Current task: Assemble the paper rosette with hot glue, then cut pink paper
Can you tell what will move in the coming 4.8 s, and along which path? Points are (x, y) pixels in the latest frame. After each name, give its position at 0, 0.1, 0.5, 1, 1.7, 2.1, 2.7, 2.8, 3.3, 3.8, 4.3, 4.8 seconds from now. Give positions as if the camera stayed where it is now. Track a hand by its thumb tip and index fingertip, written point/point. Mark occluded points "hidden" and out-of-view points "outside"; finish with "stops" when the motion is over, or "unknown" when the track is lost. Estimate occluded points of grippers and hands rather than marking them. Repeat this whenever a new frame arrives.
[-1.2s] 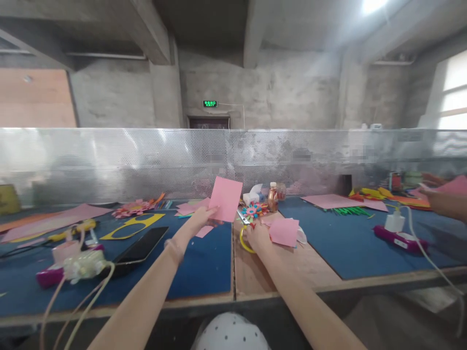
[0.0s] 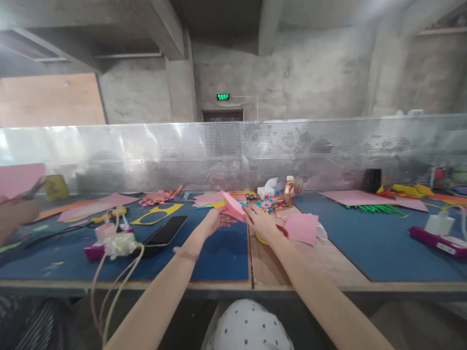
pink paper piece: (234, 206) (235, 207) (230, 209) (229, 217) (237, 218) (239, 216) (241, 217) (241, 217) (241, 220) (246, 216) (242, 217) (242, 217)
left hand: (227, 208)/(232, 210) (227, 207)/(232, 208) (219, 194)/(236, 201) (234, 208)/(236, 207) (242, 228)/(245, 219) unknown
right hand: (248, 215)/(244, 206) (248, 214)/(244, 206) (245, 219)/(240, 210) (238, 224)/(239, 211) (239, 222)/(246, 207) (239, 221)/(245, 206) (238, 225)/(245, 210) (237, 225)/(244, 210) (244, 212)/(240, 203) (255, 205)/(253, 206) (253, 212)/(251, 206) (253, 213)/(251, 206)

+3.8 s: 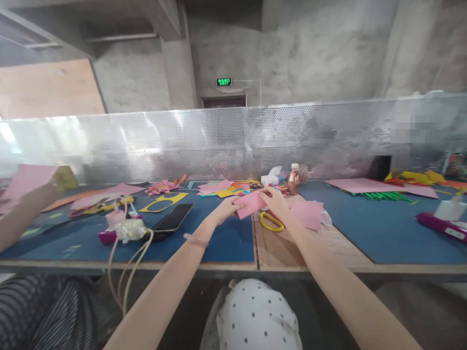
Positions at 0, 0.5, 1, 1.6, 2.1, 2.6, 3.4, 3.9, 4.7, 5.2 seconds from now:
right hand: (260, 193)/(258, 193) (257, 200)/(255, 194) (258, 201)/(256, 194) (258, 201)/(257, 196) (258, 201)/(257, 195) (258, 200)/(258, 196) (258, 202)/(258, 198) (258, 203)/(258, 198) (256, 203)/(253, 200) (254, 204)/(251, 201)

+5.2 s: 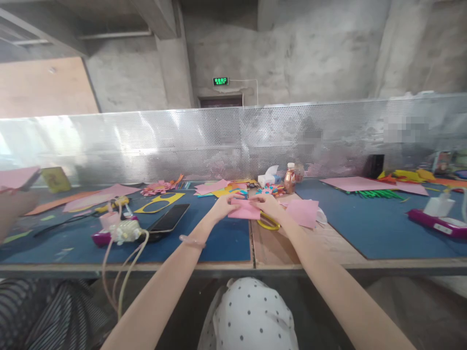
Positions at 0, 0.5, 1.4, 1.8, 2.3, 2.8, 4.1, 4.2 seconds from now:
pink paper piece: (244, 209) (245, 210) (246, 212) (246, 216) (245, 217) (243, 213) (245, 199) (245, 199)
left hand: (241, 207)/(245, 199) (241, 207)/(245, 199) (241, 206)/(244, 201) (242, 208)/(244, 206) (242, 211)/(245, 207) (239, 207)/(241, 206) (240, 196)/(238, 194) (239, 195)/(238, 194)

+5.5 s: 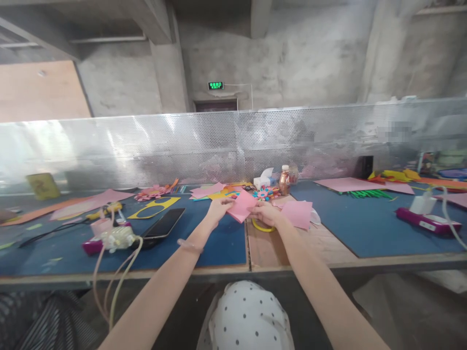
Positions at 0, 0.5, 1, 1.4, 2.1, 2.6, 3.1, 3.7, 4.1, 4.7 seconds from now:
right hand: (246, 210)/(247, 206) (248, 206)/(248, 205) (249, 206)/(249, 203) (250, 203)/(249, 203) (253, 198)/(249, 201) (252, 199)/(248, 202) (246, 206)/(246, 207) (245, 211)/(244, 209) stops

